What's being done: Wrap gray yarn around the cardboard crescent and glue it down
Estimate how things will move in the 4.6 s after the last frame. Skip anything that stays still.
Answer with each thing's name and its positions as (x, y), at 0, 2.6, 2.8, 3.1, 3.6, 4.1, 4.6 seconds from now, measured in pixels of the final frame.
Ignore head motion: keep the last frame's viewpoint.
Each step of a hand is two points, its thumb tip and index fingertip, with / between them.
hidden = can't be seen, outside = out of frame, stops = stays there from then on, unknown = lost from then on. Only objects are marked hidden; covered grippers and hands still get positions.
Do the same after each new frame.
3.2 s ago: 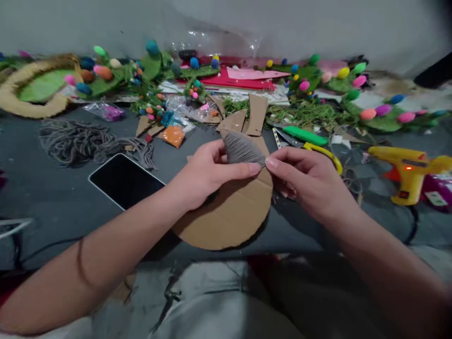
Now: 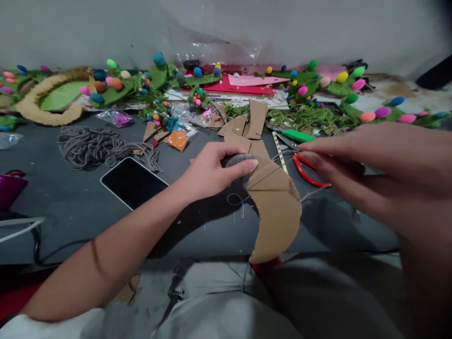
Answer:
cardboard crescent with gray yarn-wrapped tip: (275, 200) (290, 169) (281, 150) (252, 129) (250, 148) (267, 225) (259, 244)
gray yarn strand: hidden hidden (237, 168) (232, 165) (239, 175) (271, 167) (264, 171)
left hand: (259, 164)/(251, 170) (233, 142)/(231, 142) (224, 130)/(220, 134) (207, 120)/(198, 131) (215, 133)/(212, 142) (247, 182)/(248, 183) (245, 198)/(246, 196)

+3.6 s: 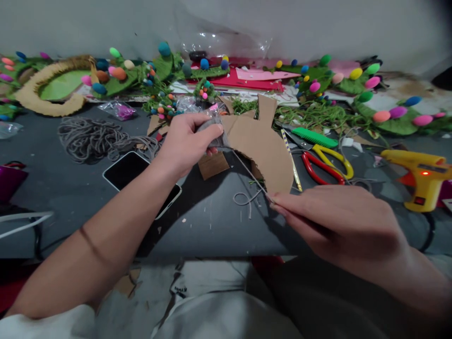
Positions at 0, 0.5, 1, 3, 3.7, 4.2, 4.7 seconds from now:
cardboard crescent with gray yarn-wrapped tip: (261, 146) (279, 228) (271, 248) (272, 182) (277, 249) (283, 258) (300, 171)
gray yarn strand: (251, 174) (285, 167) (276, 171) (275, 184) (285, 178) (280, 181) (252, 169)
left hand: (224, 129)/(221, 138) (258, 181)/(258, 182) (257, 199)/(256, 196) (251, 153)/(243, 159) (265, 211)/(267, 200) (271, 208)/(268, 204) (245, 125)/(237, 141)
right hand: (287, 212)/(273, 205) (315, 151)/(308, 150) (290, 160)/(289, 158) (318, 200)/(306, 187) (305, 167)/(303, 170) (288, 170)/(287, 172) (251, 193)/(240, 181)

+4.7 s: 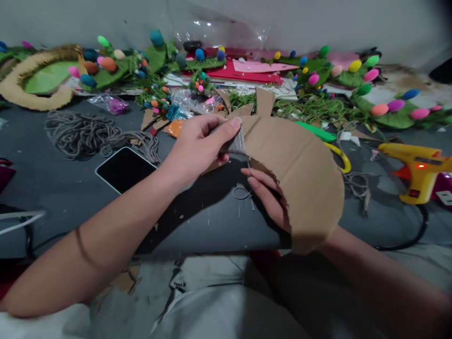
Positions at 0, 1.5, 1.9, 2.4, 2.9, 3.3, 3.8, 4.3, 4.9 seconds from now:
cardboard crescent with gray yarn-wrapped tip: (298, 165) (265, 183) (260, 193) (287, 164) (278, 125) (256, 103) (248, 93) (243, 92) (245, 107)
gray yarn strand: (249, 164) (246, 135) (244, 141) (235, 140) (227, 140) (218, 129) (244, 127) (233, 131) (236, 135)
left hand: (242, 117)/(234, 134) (235, 143)/(235, 144) (236, 154)/(238, 155) (232, 129)/(227, 138) (223, 112)/(214, 122) (207, 106)/(201, 117) (220, 115)/(220, 115) (221, 123)/(216, 113) (222, 126)/(220, 110)
right hand: (248, 187)/(237, 176) (258, 113)/(258, 117) (248, 125)/(250, 131) unknown

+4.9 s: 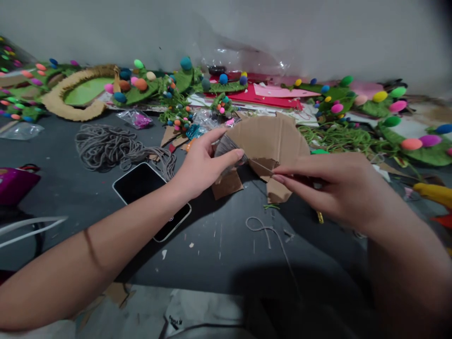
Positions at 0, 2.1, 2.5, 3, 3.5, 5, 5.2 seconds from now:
cardboard crescent with gray yarn-wrapped tip: (272, 137) (308, 163) (287, 139) (267, 133) (285, 188) (300, 255) (300, 258)
gray yarn strand: (260, 165) (247, 166) (243, 162) (249, 163) (273, 171) (266, 186) (265, 186)
left hand: (246, 154)/(245, 137) (247, 144)/(243, 147) (240, 138)/(231, 148) (232, 137)/(221, 145) (256, 169)/(248, 169) (268, 212)/(270, 197) (270, 206)/(266, 201)
right hand: (282, 183)/(274, 182) (255, 181)/(247, 167) (251, 182)/(239, 172) (270, 182)/(266, 184) (296, 165)/(292, 165) (273, 173)/(274, 177) (269, 175)/(271, 178)

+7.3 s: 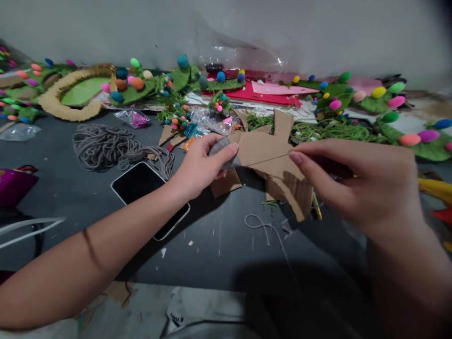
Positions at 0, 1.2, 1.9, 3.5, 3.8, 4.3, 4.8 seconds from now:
cardboard crescent with gray yarn-wrapped tip: (277, 158) (276, 176) (313, 247) (310, 162) (296, 142) (277, 127) (265, 135)
gray yarn strand: (268, 159) (261, 190) (272, 181) hidden (244, 159) (242, 159) (256, 156)
left hand: (241, 146)/(233, 151) (248, 163)/(239, 176) (274, 196)/(271, 194) (245, 140)/(239, 145) (238, 137)/(231, 147) (226, 134)/(220, 145) (225, 135)/(220, 145)
right hand: (296, 163)/(292, 163) (284, 206)/(282, 210) (281, 167)/(285, 171) unknown

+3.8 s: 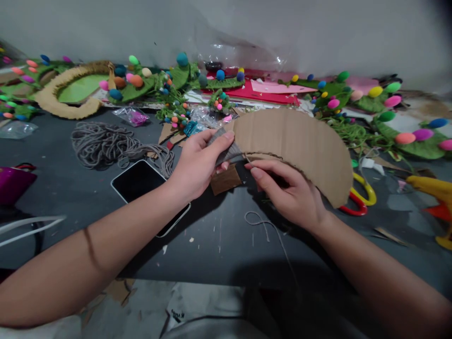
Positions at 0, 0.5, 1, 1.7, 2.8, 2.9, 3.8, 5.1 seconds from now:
cardboard crescent with gray yarn-wrapped tip: (295, 139) (277, 125) (264, 133) (309, 232) (325, 189) (315, 167) (286, 137) (298, 238)
gray yarn strand: (244, 156) (243, 156) (256, 154) (271, 186) (245, 169) (243, 168) (251, 158) (294, 191)
left hand: (239, 135)/(231, 145) (226, 132)/(220, 143) (226, 133)/(220, 143) (271, 188)/(263, 186) (252, 154)/(243, 157) (247, 146)/(238, 150) (235, 139)/(227, 149) (270, 198)/(269, 191)
right hand: (255, 175)/(246, 168) (255, 177)/(252, 177) (281, 166)/(282, 170) (287, 166)/(285, 167) unknown

